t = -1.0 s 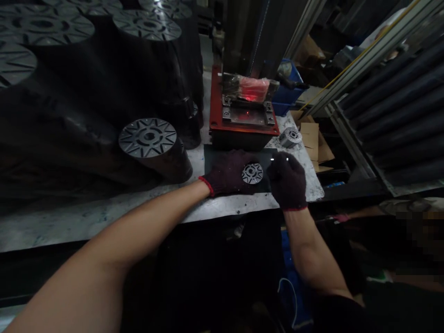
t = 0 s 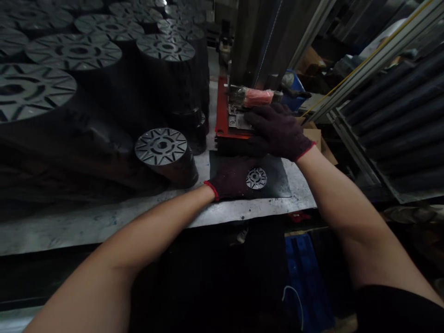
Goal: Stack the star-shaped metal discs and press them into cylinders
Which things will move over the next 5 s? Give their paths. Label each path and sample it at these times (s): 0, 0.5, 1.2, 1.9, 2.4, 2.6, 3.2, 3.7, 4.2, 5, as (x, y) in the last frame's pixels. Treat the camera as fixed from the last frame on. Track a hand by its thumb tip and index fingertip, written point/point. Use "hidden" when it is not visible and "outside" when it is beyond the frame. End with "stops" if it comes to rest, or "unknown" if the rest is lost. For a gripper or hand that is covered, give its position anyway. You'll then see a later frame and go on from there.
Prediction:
small silver magnet: (262, 145) (272, 172) hidden hidden hidden hidden hidden hidden hidden hidden
small silver magnet: hidden hidden hidden hidden hidden hidden (252, 121) (257, 151) (262, 179) hidden
right hand: (249, 137)/(247, 119) (275, 173)/(262, 171) (254, 150)/(251, 127) (263, 166)/(260, 177) (245, 133)/(245, 116) (254, 130)/(251, 130) (260, 175)/(256, 181) (245, 131)/(245, 118) (268, 169)/(262, 180) (278, 171)/(269, 171)

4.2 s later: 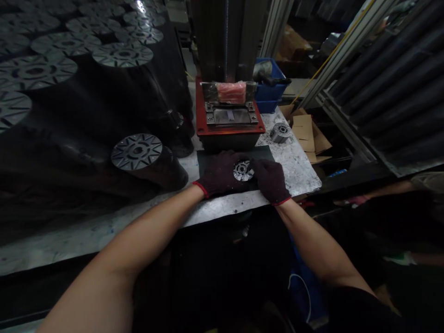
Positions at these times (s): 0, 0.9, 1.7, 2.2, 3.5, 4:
right hand: (253, 161)/(251, 173) (263, 162)/(255, 164) (237, 138)/(234, 122) unknown

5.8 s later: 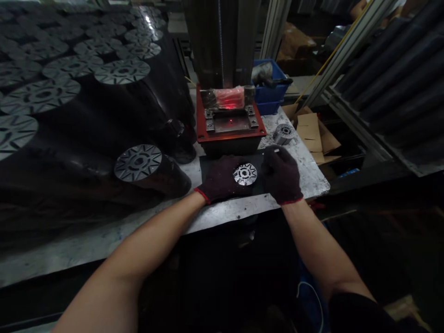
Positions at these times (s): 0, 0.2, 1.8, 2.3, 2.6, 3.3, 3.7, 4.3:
left hand: (248, 191)/(247, 163) (249, 190)/(248, 162) (249, 190)/(247, 160) (251, 188)/(248, 161) (254, 192)/(246, 154) stops
right hand: (265, 149)/(259, 152) (265, 164)/(258, 166) (265, 162)/(261, 159) (251, 176)/(244, 172) (239, 147)/(232, 124) (254, 159)/(249, 162) (255, 158)/(251, 156) (251, 162)/(248, 169)

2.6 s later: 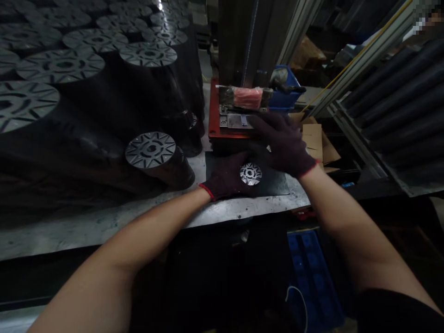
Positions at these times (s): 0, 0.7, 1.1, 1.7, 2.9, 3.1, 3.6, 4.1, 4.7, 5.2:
small silver magnet: hidden hidden hidden hidden (277, 156) (270, 165) hidden hidden hidden hidden
right hand: (250, 149)/(246, 125) (261, 162)/(255, 165) (263, 161)/(259, 159) (259, 164)/(255, 171) (280, 152)/(268, 151) (276, 163)/(266, 163) (256, 174)/(249, 171) (271, 124)/(262, 127) (257, 169)/(252, 174) (255, 174)/(249, 173)

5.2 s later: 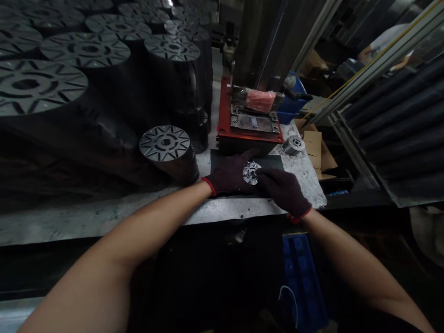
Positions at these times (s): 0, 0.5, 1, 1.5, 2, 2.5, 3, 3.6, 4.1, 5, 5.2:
small silver magnet: (254, 122) (260, 147) (266, 172) hidden hidden hidden hidden hidden hidden hidden hidden
right hand: (260, 176)/(253, 174) (254, 138)/(252, 118) (268, 155)/(265, 169) (262, 157)/(258, 144) (265, 158)/(258, 170) (265, 176)/(257, 171) (265, 127)/(260, 129) (270, 165)/(261, 171) (261, 171)/(258, 172) (281, 159)/(272, 161) (274, 169)/(264, 172)

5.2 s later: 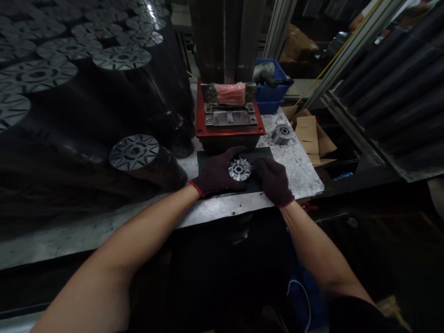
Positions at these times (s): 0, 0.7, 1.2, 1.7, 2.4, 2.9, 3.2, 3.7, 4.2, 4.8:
star-slotted metal rotor core: (239, 169) (236, 169) (240, 155) (238, 167) (295, 161) hidden hidden hidden (292, 162) (292, 162)
star-slotted metal rotor core: (135, 154) (135, 154) (135, 154) (135, 154) (135, 154) (142, 169) (156, 170) (238, 176) stops
left hand: (246, 187)/(244, 148) (243, 184)/(244, 148) (225, 150)/(232, 144) (225, 150)/(231, 148) (238, 158)/(239, 151) (162, 166)/(158, 143) (168, 168)/(173, 142) (237, 188)/(242, 165) (242, 189)/(242, 164) unknown
right hand: (258, 160)/(250, 165) (256, 161)/(253, 149) (242, 152)/(246, 139) (239, 161)/(241, 150) (288, 158)/(292, 151) (285, 162)/(297, 149) (286, 162)/(298, 149) (226, 129)/(222, 116) (247, 153)/(250, 168) (230, 150)/(230, 139)

